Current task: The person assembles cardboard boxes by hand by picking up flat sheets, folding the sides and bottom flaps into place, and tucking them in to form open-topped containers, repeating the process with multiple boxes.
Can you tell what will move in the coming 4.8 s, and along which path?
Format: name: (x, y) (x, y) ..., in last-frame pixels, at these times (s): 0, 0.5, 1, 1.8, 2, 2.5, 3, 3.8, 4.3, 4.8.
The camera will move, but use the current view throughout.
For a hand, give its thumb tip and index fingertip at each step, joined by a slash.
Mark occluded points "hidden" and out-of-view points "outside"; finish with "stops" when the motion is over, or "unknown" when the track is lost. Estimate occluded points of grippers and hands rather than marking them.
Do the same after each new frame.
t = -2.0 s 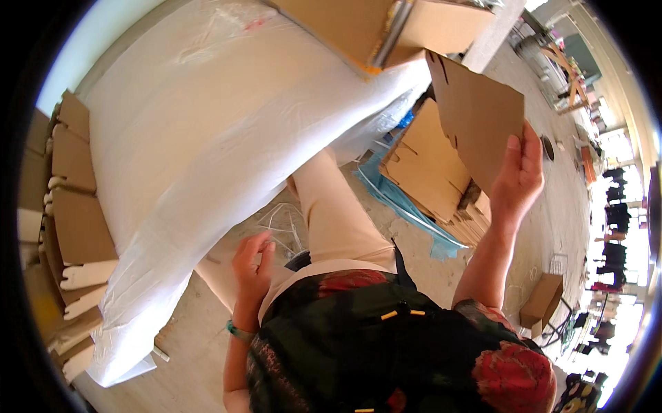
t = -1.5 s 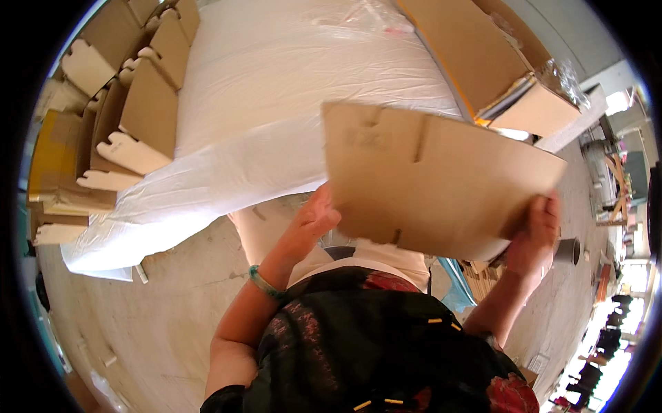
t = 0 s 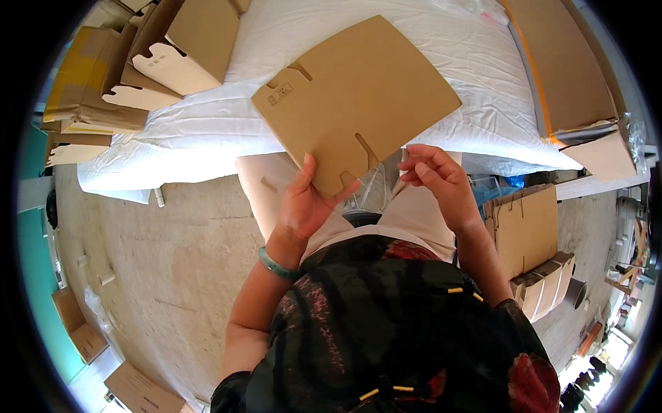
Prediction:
brown slotted cardboard box: (357, 103) (358, 108) (358, 108) (347, 105) (343, 104) (357, 99) (378, 92) (357, 127) (345, 136) (340, 173)
left hand: (304, 154)/(330, 142) (312, 160)/(333, 145) (319, 162)/(336, 149) (326, 168)/(343, 155) (339, 178)/(355, 167) (364, 201)/(373, 184) (246, 138)/(276, 119) (307, 181)/(314, 165) (294, 175)/(297, 156) (284, 178)/(286, 151)
right hand: (418, 165)/(405, 150) (407, 164)/(394, 158) (418, 158)/(407, 152) (435, 149)/(411, 137) (426, 150)/(406, 142) (427, 146)/(420, 146) (441, 143)/(434, 139) (428, 151)/(410, 139) (421, 174)/(402, 157) (439, 186)/(411, 158)

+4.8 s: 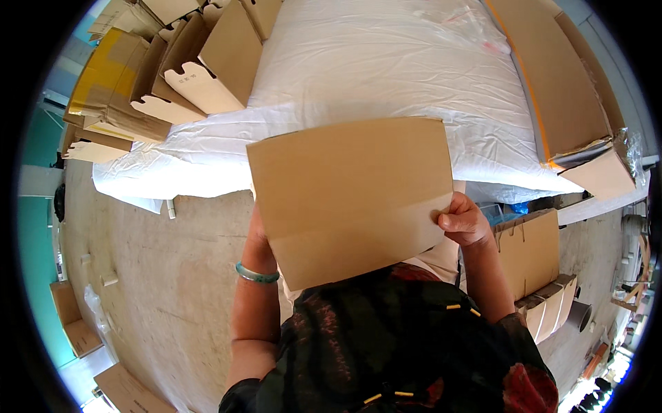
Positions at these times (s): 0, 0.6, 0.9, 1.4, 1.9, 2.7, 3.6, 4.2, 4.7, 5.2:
brown slotted cardboard box: (352, 198) (345, 113) (375, 78) (395, 72) (426, 64) (441, 80) (456, 96) (452, 92) (444, 94) (436, 89)
left hand: (300, 199)/(302, 175) (282, 80)/(281, 94) (344, 35)/(326, 45) (402, 28)/outside (349, 34)/(361, 3) (356, 13)/outside (413, 97)/(423, 16) (395, 92)/(352, 77) (392, 82)/(349, 83) (375, 80)/(346, 73)
right hand: (442, 211)/(417, 186) (442, 128)/(421, 114) (423, 132)/(416, 115) (435, 114)/(445, 48) (473, 122)/(506, 113) (495, 117)/(513, 100) (512, 122)/(510, 82) (524, 97)/(518, 72) (524, 94)/(519, 65) (440, 144)/(424, 100)

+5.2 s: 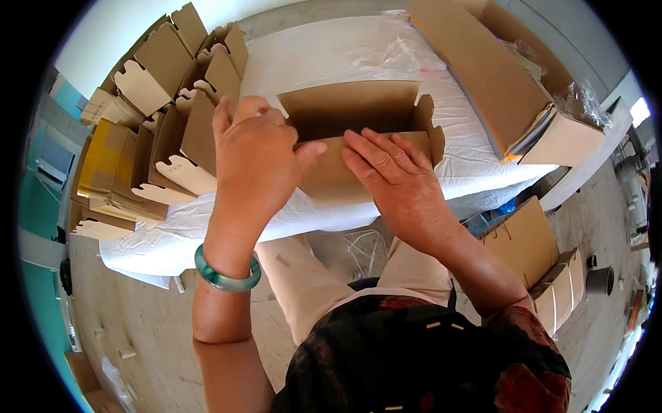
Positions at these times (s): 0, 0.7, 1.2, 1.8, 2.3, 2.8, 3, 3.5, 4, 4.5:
brown slotted cardboard box: (360, 139) (357, 139) (334, 139) (351, 142) (346, 141) (347, 145) (346, 144) (348, 142) (352, 142) (346, 135)
left hand: (310, 149)/(288, 150) (345, 200)/(352, 160) (354, 200)/(349, 159) (356, 198)/(364, 165) (358, 203)/(365, 171) (295, 173)/(280, 146) (296, 170)/(283, 145) (302, 165)/(297, 143) (298, 162)/(300, 140) (286, 157)/(290, 138)
right hand: (378, 183)/(352, 153) (389, 181)/(372, 157) (359, 126)/(349, 94) (447, 142)/(437, 124) (401, 155)/(399, 143) (403, 153)/(400, 146) (395, 151)/(388, 146) (331, 162)/(318, 143) (340, 169)/(321, 162) (330, 155)/(316, 152)

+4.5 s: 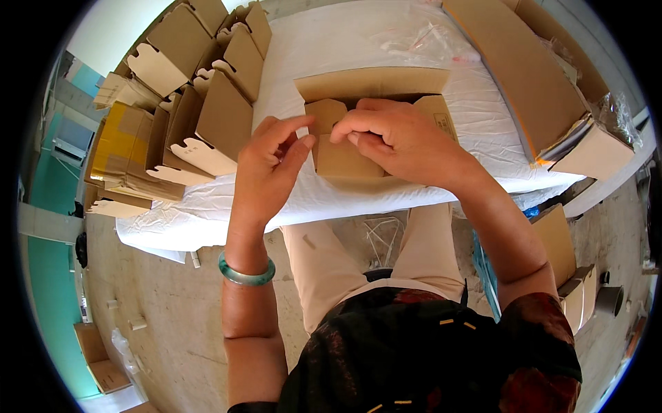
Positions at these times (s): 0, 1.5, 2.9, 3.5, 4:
brown slotted cardboard box: (374, 124) (380, 128) (376, 134) (377, 141) (369, 142)
left hand: (308, 144)/(313, 124) (382, 173)/(392, 150) (349, 120)/(312, 105) (330, 111)/(313, 109) (314, 108)/(302, 99)
right hand: (356, 144)/(341, 140) (436, 131)/(432, 99) (418, 113)/(407, 69) (405, 109)/(413, 98) (388, 106)/(359, 87)

